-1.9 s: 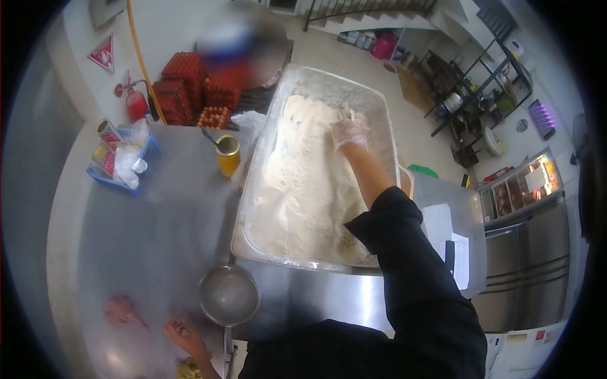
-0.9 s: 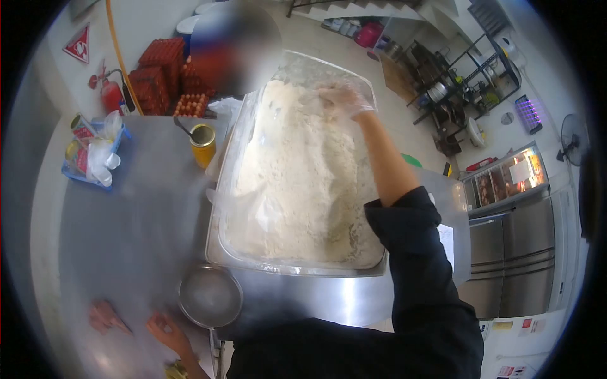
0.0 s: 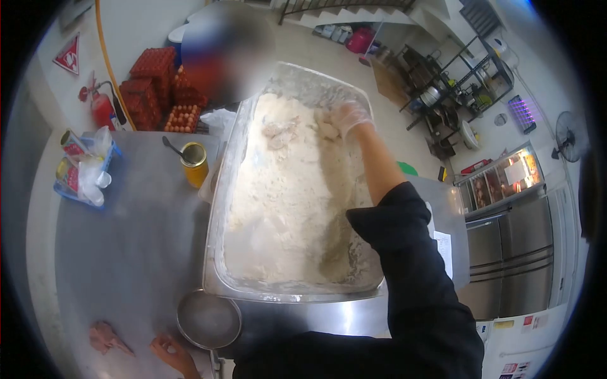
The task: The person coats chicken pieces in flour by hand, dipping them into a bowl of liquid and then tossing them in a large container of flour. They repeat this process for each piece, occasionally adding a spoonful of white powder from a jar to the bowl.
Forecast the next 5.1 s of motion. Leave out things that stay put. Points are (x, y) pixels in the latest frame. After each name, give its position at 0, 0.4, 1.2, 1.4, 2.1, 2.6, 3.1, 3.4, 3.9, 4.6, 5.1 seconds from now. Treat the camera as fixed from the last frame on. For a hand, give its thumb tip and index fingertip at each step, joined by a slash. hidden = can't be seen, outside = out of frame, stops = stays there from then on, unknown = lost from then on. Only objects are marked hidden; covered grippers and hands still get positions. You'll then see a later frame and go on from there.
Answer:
chicken piece: (281, 133) (281, 133) (281, 133) (281, 133) (280, 123) (280, 125) (275, 128) (277, 124) (282, 119) (286, 154) (278, 150)
chicken wing: (328, 125) (337, 121) (324, 117) (320, 116) (329, 130) stops
left hand: (168, 340)/(161, 335) (170, 341)/(164, 337) (170, 341)/(166, 337) (170, 341)/(165, 337) (172, 343)/(167, 341) stops
right hand: (332, 121)/(336, 114) (347, 102)/(352, 99) (321, 116)/(325, 112) (322, 102)/(327, 102) (274, 121)/(278, 112) (277, 118)/(281, 114) (264, 132)/(264, 125) (272, 128)/(264, 120) (278, 118)/(278, 115) (281, 162)/(280, 149) (272, 161)/(266, 148)

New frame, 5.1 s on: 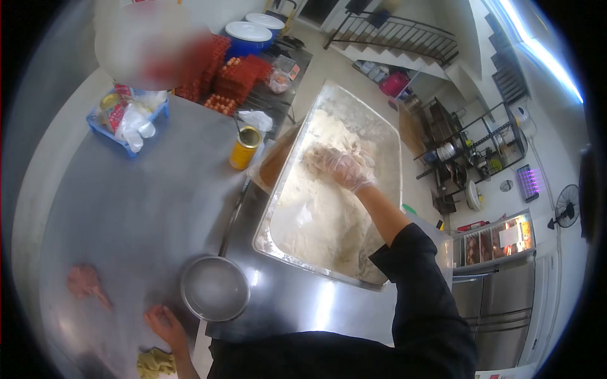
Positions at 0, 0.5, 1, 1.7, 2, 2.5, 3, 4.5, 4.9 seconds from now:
chicken piece: (318, 158) (316, 157) (333, 144) (310, 155) (324, 149) (349, 158) (222, 279) (218, 273) (221, 278)
left hand: (164, 310)/(159, 306) (169, 311)/(166, 308) (171, 312)/(167, 309) (174, 313)/(171, 310) (172, 315)/(169, 313) (167, 317)/(163, 316) (157, 340)/(155, 340) (153, 339)/(151, 338) (157, 332)/(155, 332)
right hand: (319, 164)/(316, 151) (326, 154)/(313, 153) (339, 137)/(335, 135) (319, 148)/(316, 142) (324, 145)/(324, 142) (360, 165)/(353, 141) (214, 305)/(202, 294) (214, 292)/(206, 289) (216, 304)/(208, 302)

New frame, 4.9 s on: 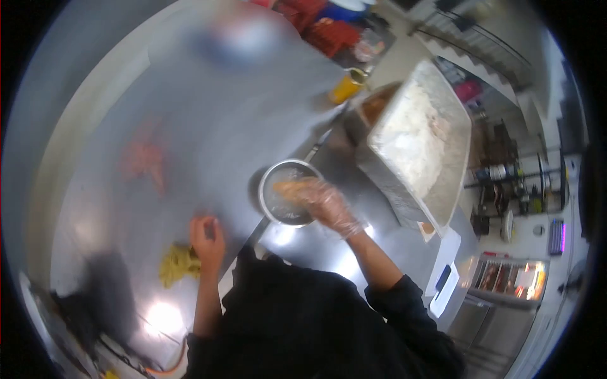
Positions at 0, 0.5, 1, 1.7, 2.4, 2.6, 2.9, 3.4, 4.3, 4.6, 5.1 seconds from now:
chicken piece: (292, 190) (274, 196) (431, 149) (419, 157) stops
chicken wing: (438, 125) (438, 125) (438, 125) (440, 125) (443, 123) (432, 118) (442, 120) (444, 118) (448, 103) (432, 135) (429, 129)
left hand: (213, 221)/(212, 220) (226, 210)/(223, 209) (231, 211)/(226, 207) (232, 211)/(226, 206) (232, 209)/(225, 201) (225, 212)/(217, 206) (230, 212)/(224, 207) (235, 208)/(232, 204) (234, 211)/(229, 210) stops
right hand: (300, 199)/(292, 194) (303, 207)/(295, 195) (465, 161)/(461, 153) (440, 122)/(440, 122) (452, 115)/(452, 119) (432, 112)/(433, 114) (443, 110)/(442, 108) (445, 112)/(447, 113) (456, 104)/(456, 103) (439, 134)/(439, 135) (430, 124)/(426, 125)

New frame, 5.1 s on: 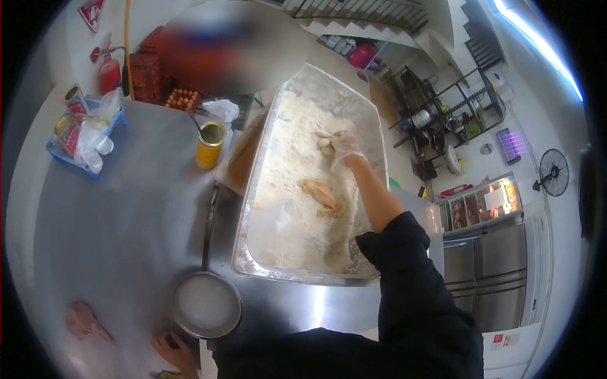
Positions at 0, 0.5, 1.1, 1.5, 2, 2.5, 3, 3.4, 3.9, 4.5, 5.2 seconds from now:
chicken wing: (328, 142) (330, 140) (352, 107) (275, 178) (206, 301) (205, 291) (206, 297) (202, 303) (254, 269) (301, 157) (301, 157)
left hand: (172, 336)/(167, 335) (171, 335)/(167, 334) (172, 336)/(168, 336) (172, 338)/(167, 337) (170, 339)/(167, 341) (170, 339)/(167, 341) (171, 339)/(167, 342) (171, 339)/(167, 341) (174, 337)/(170, 337) (202, 287)/(187, 274) (255, 239)/(241, 197)
right hand: (327, 134)/(323, 137) (329, 137)/(330, 136) (360, 106)/(358, 101) (311, 203)/(296, 185) (206, 310)/(207, 306) (206, 298)/(209, 295) (207, 312)/(199, 310) (207, 323)/(197, 321) (315, 304)/(309, 294) (350, 204)/(353, 201) (301, 210)/(296, 198)

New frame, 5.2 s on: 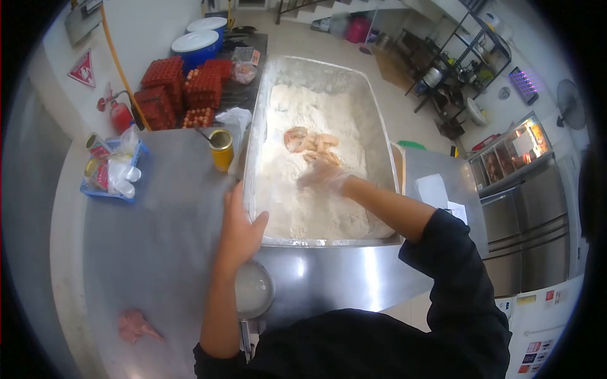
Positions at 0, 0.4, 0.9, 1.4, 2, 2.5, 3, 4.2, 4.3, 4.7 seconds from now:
chicken piece: (322, 159) (322, 159) (322, 159) (322, 159) (326, 182) (332, 189) (332, 189) (332, 189) (332, 189) hidden
chicken wing: (309, 141) (309, 141) (309, 141) (292, 126) (285, 131) (285, 131) (302, 164) hidden hidden hidden
right hand: (310, 185)/(304, 176) (329, 147)/(332, 137) (336, 108)/(339, 101) (295, 123)/(288, 120) (322, 162)/(319, 151) (289, 130)/(288, 116) (303, 172)/(298, 164) (320, 147)/(312, 136) (309, 132)/(309, 129) (334, 181)/(321, 167)

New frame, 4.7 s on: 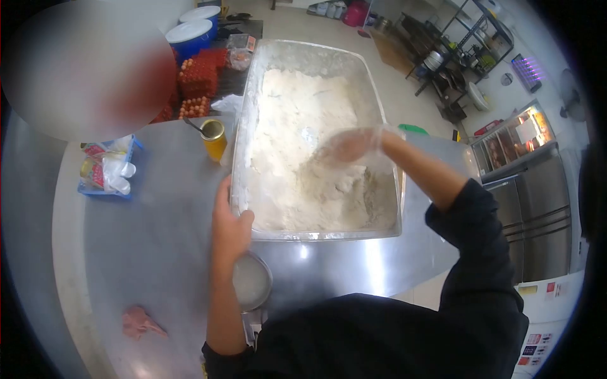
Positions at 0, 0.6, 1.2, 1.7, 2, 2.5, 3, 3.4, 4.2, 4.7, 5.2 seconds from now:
chicken piece: hidden hidden (320, 190) (330, 155) (302, 128) hidden hidden hidden hidden hidden hidden
chicken wing: hidden (306, 176) (305, 168) (305, 168) (305, 168) (305, 168) (313, 165) (312, 149) (323, 152) (310, 136) (314, 133)
left hand: (246, 212)/(234, 177) (244, 212)/(234, 179) (246, 211)/(236, 179) (246, 211)/(233, 178) (246, 211)/(234, 177) (246, 211)/(232, 177) (246, 210)/(235, 176) (247, 210)/(236, 176) (274, 197)/(281, 192) (274, 196)/(286, 190) (278, 193)/(288, 187)
right hand: (330, 169)/(317, 154) (324, 175)/(313, 158) (335, 197)/(313, 184) (346, 164)/(341, 137) (306, 140)/(297, 125) (338, 197)/(318, 173) (324, 174)/(324, 164) (327, 170)/(299, 138) (337, 171)/(316, 137) (319, 147)/(307, 127) (353, 157)/(343, 142)

